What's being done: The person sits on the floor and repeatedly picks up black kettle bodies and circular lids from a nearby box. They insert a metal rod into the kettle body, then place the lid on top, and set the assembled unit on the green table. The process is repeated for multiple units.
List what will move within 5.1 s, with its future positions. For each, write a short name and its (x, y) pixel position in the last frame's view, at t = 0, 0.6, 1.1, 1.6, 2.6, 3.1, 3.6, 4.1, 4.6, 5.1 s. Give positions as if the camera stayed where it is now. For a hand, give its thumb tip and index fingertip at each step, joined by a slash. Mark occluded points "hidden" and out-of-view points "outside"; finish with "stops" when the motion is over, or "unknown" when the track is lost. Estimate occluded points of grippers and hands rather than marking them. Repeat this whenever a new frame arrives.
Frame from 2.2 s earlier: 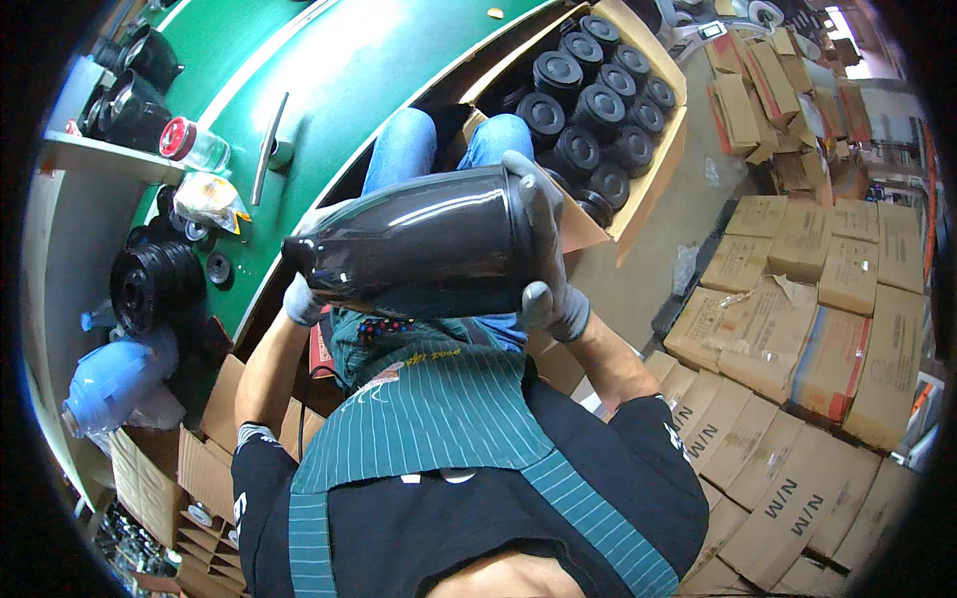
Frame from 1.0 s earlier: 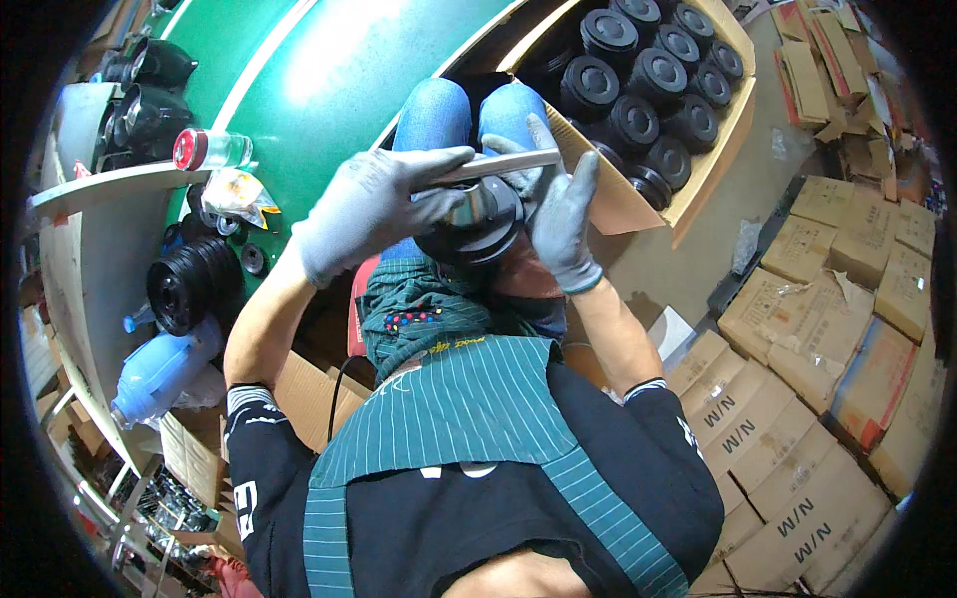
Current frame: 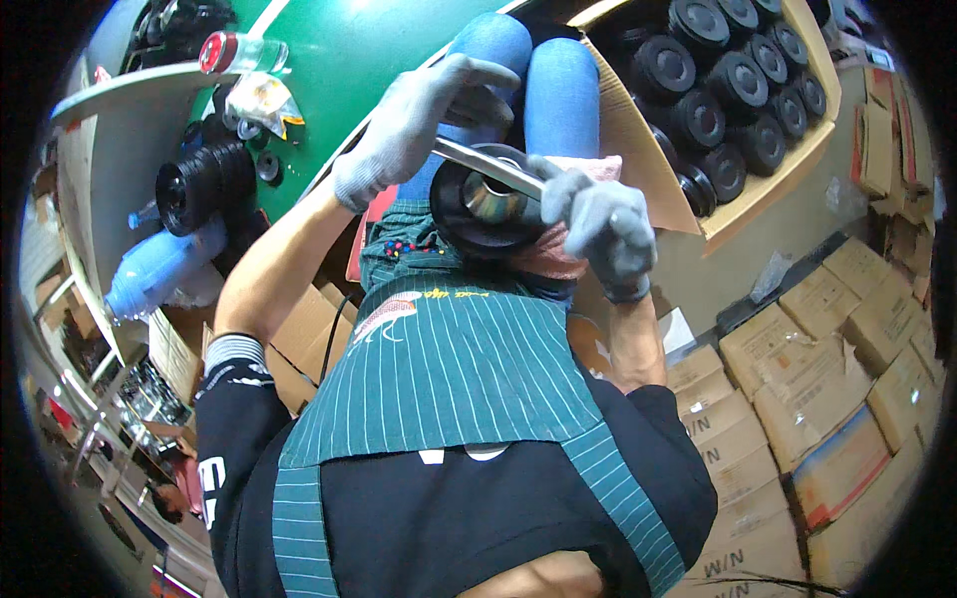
black kettle body: (476, 251) (476, 251) (476, 251) (483, 233) (490, 243) (454, 54) outside hidden hidden hidden
black kettle body: outside outside outside outside outside outside outside outside outside (407, 22)
metal T-handle wrench: (490, 173) (498, 153) (487, 160) (377, 12) (362, 47) stops
round black lid: (484, 205) (479, 187) (461, 180) (497, 186) (488, 227) (529, 5) hidden hidden hidden hidden
left hand: (461, 53)/(510, 85) (564, 64)/(566, 113) (615, 88)/(623, 131) (358, 22)/(373, 23) (388, 119)/(373, 80) (410, 135)/(362, 111) outside unknown
right hand: (613, 221)/(571, 249) (516, 304)/(530, 303) (423, 314)/(437, 286) (474, 248)/(547, 151) (470, 297)/(518, 216) (574, 17)/(515, 13) outside outside outside (437, 75)/(416, 21)

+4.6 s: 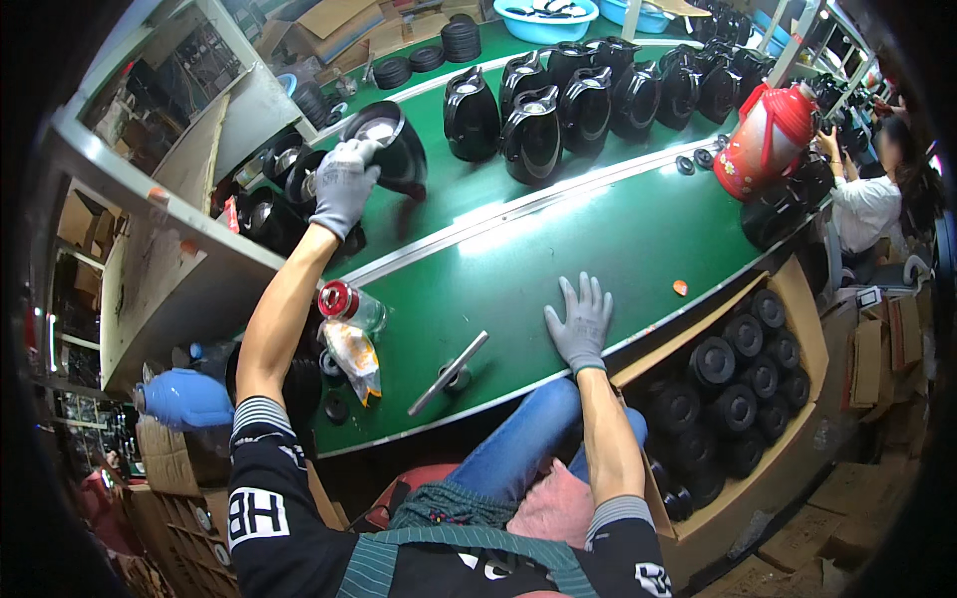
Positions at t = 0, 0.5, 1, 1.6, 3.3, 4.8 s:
black kettle body: (387, 148) (499, 376) (488, 423) (483, 414) (512, 477) (508, 501)
metal T-handle wrench: (450, 374) (450, 374) (450, 374) (450, 374) (450, 374) (561, 475)
round black lid: hidden hidden (724, 512) (701, 440) (575, 558) (529, 527)
left hand: (376, 170)/(377, 147) (454, 445)/(481, 441) (468, 446)/(475, 406) (476, 452)/(492, 426) (470, 495)/(487, 476) (521, 500)/(554, 469)
right hand: (546, 311)/(565, 281) (522, 467)/(526, 445) (534, 564)/(562, 543) (670, 435)/(715, 424) (579, 525)/(583, 482) (635, 488)/(610, 447)

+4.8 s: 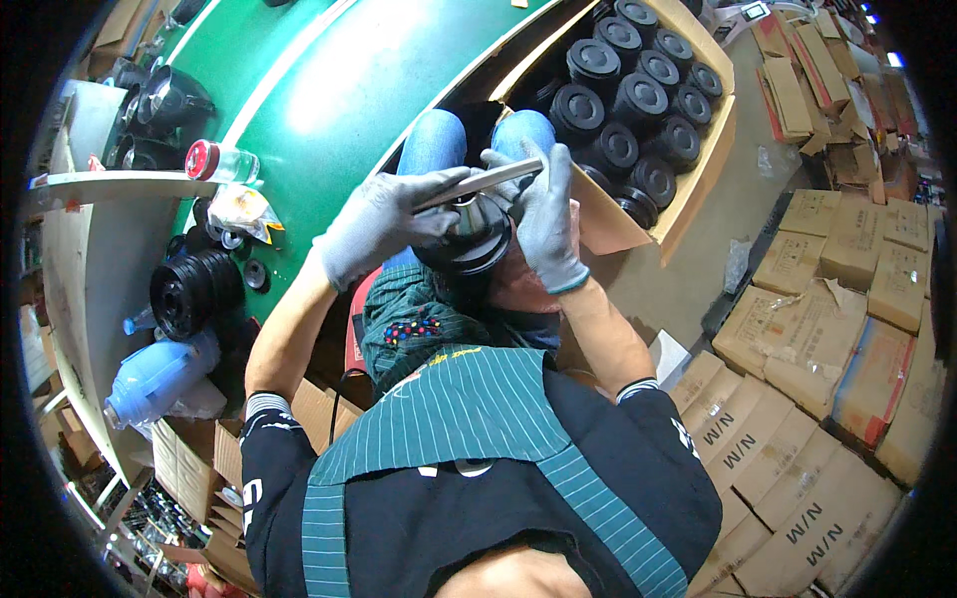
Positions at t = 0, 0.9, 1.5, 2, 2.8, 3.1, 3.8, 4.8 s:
black kettle body: (461, 272) (455, 306) (455, 306) (455, 306) (482, 172) (388, 103) outside outside
black kettle body: (176, 102) (176, 102) (176, 102) (176, 102) (176, 102) (176, 102) (176, 102) (277, 57)
metal T-handle wrench: (477, 188) (462, 229) (491, 240) (467, 211) (310, 136) (309, 139) (307, 149) (307, 149)
round black lid: (464, 239) (464, 251) (457, 255) (421, 237) (548, 120) (429, 52) hidden hidden
left hand: (440, 219)/(455, 168) (425, 134)/(469, 161) (542, 150)/(540, 198) (486, 109)/(502, 146) (353, 185)/(315, 151) (365, 161)/(323, 133) outside (265, 103)/(266, 74)
right hand: (554, 152)/(511, 138) (551, 245)/(518, 254) (484, 370)/(515, 349) (463, 339)/(464, 294) (548, 163)/(538, 132) (469, 63)/(428, 81) (408, 97)/(404, 62) (346, 90)/(317, 34)

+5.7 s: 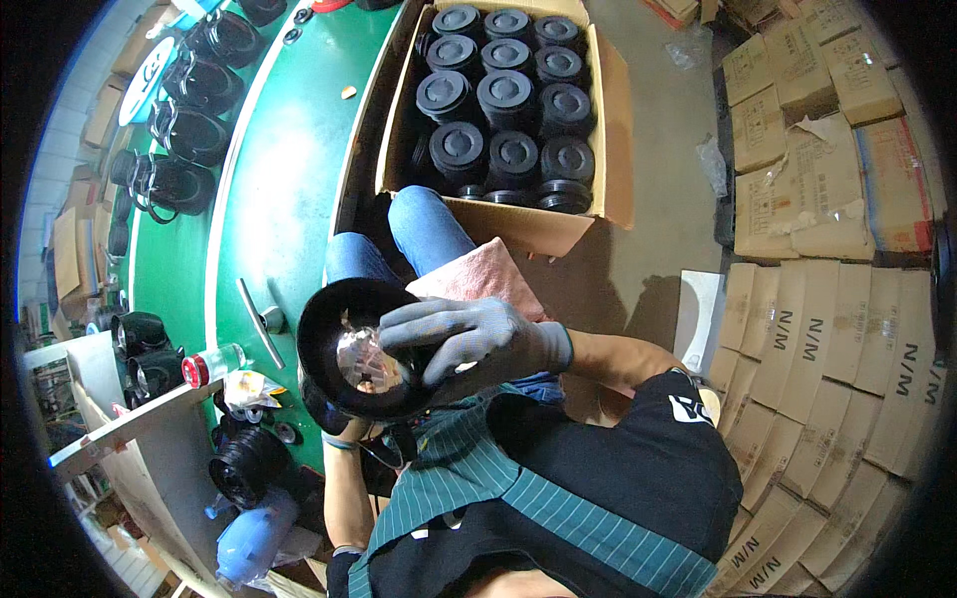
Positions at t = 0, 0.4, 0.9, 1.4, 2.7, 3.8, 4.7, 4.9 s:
black kettle body: (365, 351) (343, 409) (351, 345) (374, 322) (365, 321) (355, 359) (375, 366) (362, 346)
round black lid: hidden hidden hidden (518, 187) (410, 261) (372, 343) (375, 371) (389, 319)
left hand: (367, 381)/(362, 357) (379, 404)/(372, 381) (345, 356)/(331, 336) (374, 360)/(361, 337) (316, 352)/(299, 329) (300, 384)/(310, 352) (300, 379)/(328, 356) (307, 369)/(303, 347)
right hand: (439, 405)/(438, 381) (421, 407)/(400, 403) (474, 194)/(512, 187) (494, 191)/(521, 175) (423, 294)/(421, 273) (392, 369)/(350, 274) (402, 412)/(336, 302) (377, 311)/(347, 265)

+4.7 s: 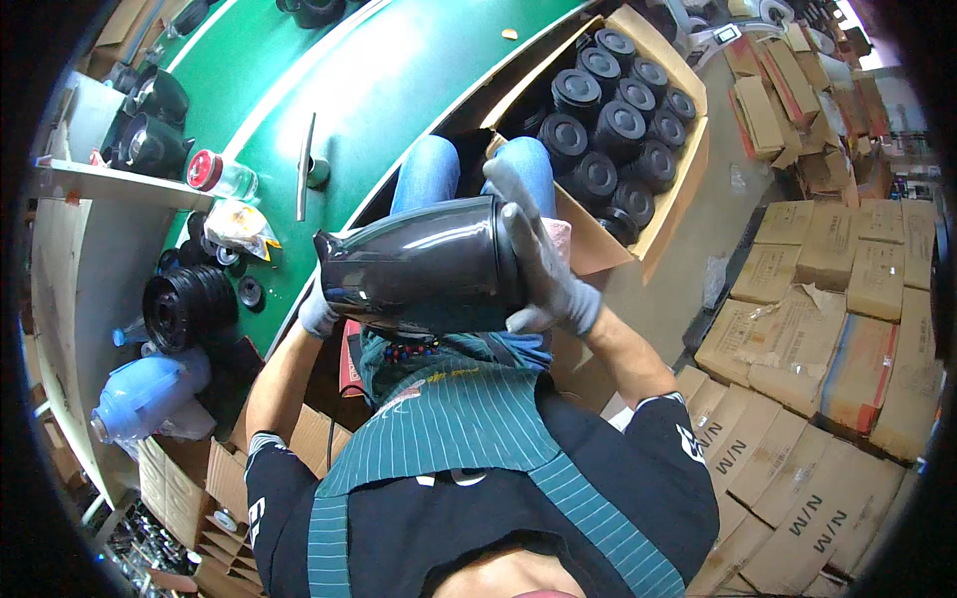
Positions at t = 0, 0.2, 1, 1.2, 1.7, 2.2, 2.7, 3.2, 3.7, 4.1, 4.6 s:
black kettle body: (419, 266) (421, 240) (521, 229) (523, 228) (513, 218) (505, 234) (465, 277) (463, 310) stops
metal T-handle wrench: (308, 167) (308, 167) (308, 167) (308, 167) (308, 167) (308, 167) (392, 139) (501, 200) (460, 223) (490, 232) (499, 234)
round black lid: (508, 254) (527, 222) hidden hidden hidden (527, 184) (475, 225) (513, 246) (459, 258) (464, 262) (465, 268)
left hand: (333, 235)/(369, 232) (359, 227)/(366, 204) (467, 260)/(466, 173) (463, 256)/(470, 177) (541, 288)/(487, 237) (407, 302)/(418, 275) (378, 157)/(379, 141) (489, 223)/(476, 172) (450, 130)/(481, 178) (530, 154)/(533, 205) (542, 179)/(560, 185)
right hand: (507, 306)/(511, 174) (548, 205)/(502, 157) (523, 237)/(532, 200) (530, 233)/(537, 197) (536, 243)/(523, 207) (532, 205)/(522, 160) (564, 176)/(514, 150) (530, 151)/(490, 140) (523, 306)/(514, 302) (502, 353)/(523, 338) (485, 346)/(494, 333)

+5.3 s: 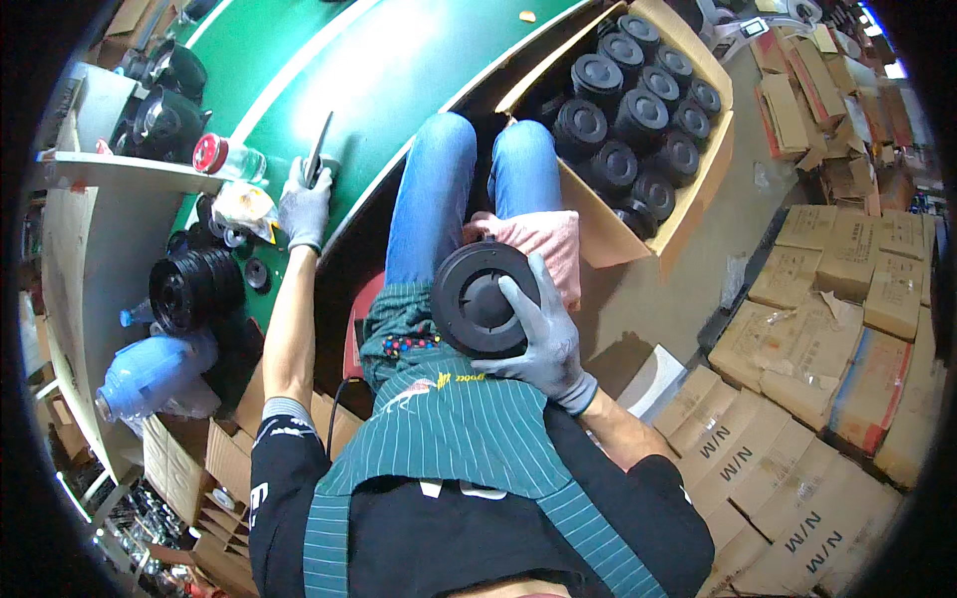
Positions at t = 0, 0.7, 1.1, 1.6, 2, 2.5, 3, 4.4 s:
black kettle body: (481, 317) (426, 172) (419, 186) (421, 275) (431, 239) (343, 87) outside outside
black kettle body: (176, 70) (176, 70) (176, 70) (176, 70) (176, 70) (176, 70) (176, 70) (394, 153)
round black lid: (487, 300) (494, 123) (466, 115) (432, 290) (445, 254) (411, 60) hidden hidden
left hand: (329, 168)/(299, 157) (412, 240)/(359, 178) (424, 271)/(410, 210) (448, 267)/(438, 214) (446, 271)/(436, 216) (333, 136)/(301, 103) outside (336, 197)/(350, 169)
right hand: (479, 365)/(501, 279) (525, 145)/(499, 140) (461, 205)/(502, 90) (462, 370)/(517, 208) (460, 342)/(509, 149) (431, 73)/(418, 86) (400, 93)/(408, 57) (444, 202)/(431, 169)

